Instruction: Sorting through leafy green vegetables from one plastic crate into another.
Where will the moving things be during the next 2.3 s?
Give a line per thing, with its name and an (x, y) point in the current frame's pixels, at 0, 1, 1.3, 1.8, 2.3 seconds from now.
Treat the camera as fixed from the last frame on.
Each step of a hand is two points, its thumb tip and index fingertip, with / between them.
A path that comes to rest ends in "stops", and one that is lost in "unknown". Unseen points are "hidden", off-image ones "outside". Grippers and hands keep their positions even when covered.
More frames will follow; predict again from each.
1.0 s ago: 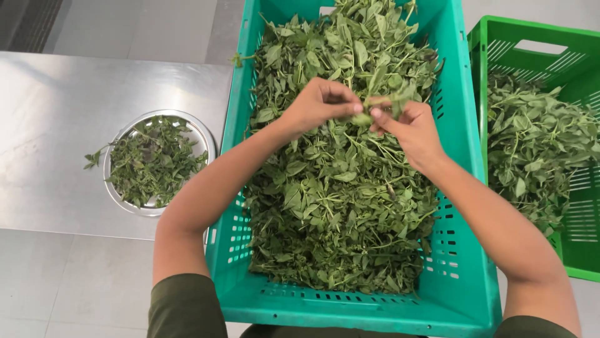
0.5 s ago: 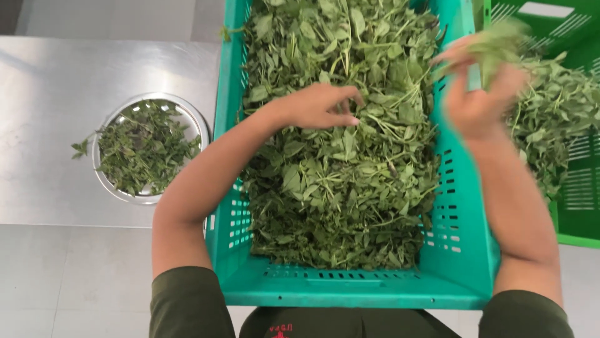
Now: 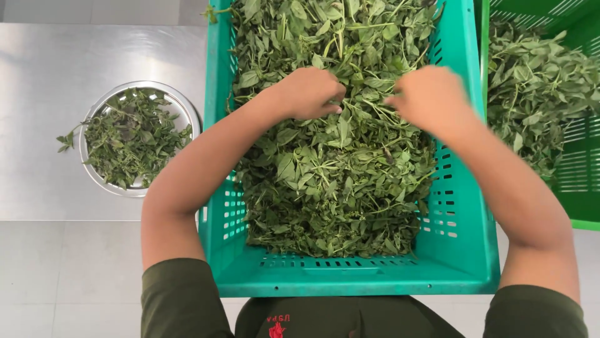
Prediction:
large green leafy sprig: hidden (359, 73) (368, 48) (379, 48) (385, 63)
left hand: (339, 114)/(333, 102) (348, 62)/(349, 56) (323, 19)/(316, 10) (332, 28)/(329, 23) (330, 22)/(334, 23)
right hand: (384, 103)/(401, 94) (374, 91)/(375, 77) (385, 81)/(372, 77) (396, 75)/(388, 63) (392, 82)/(394, 71)

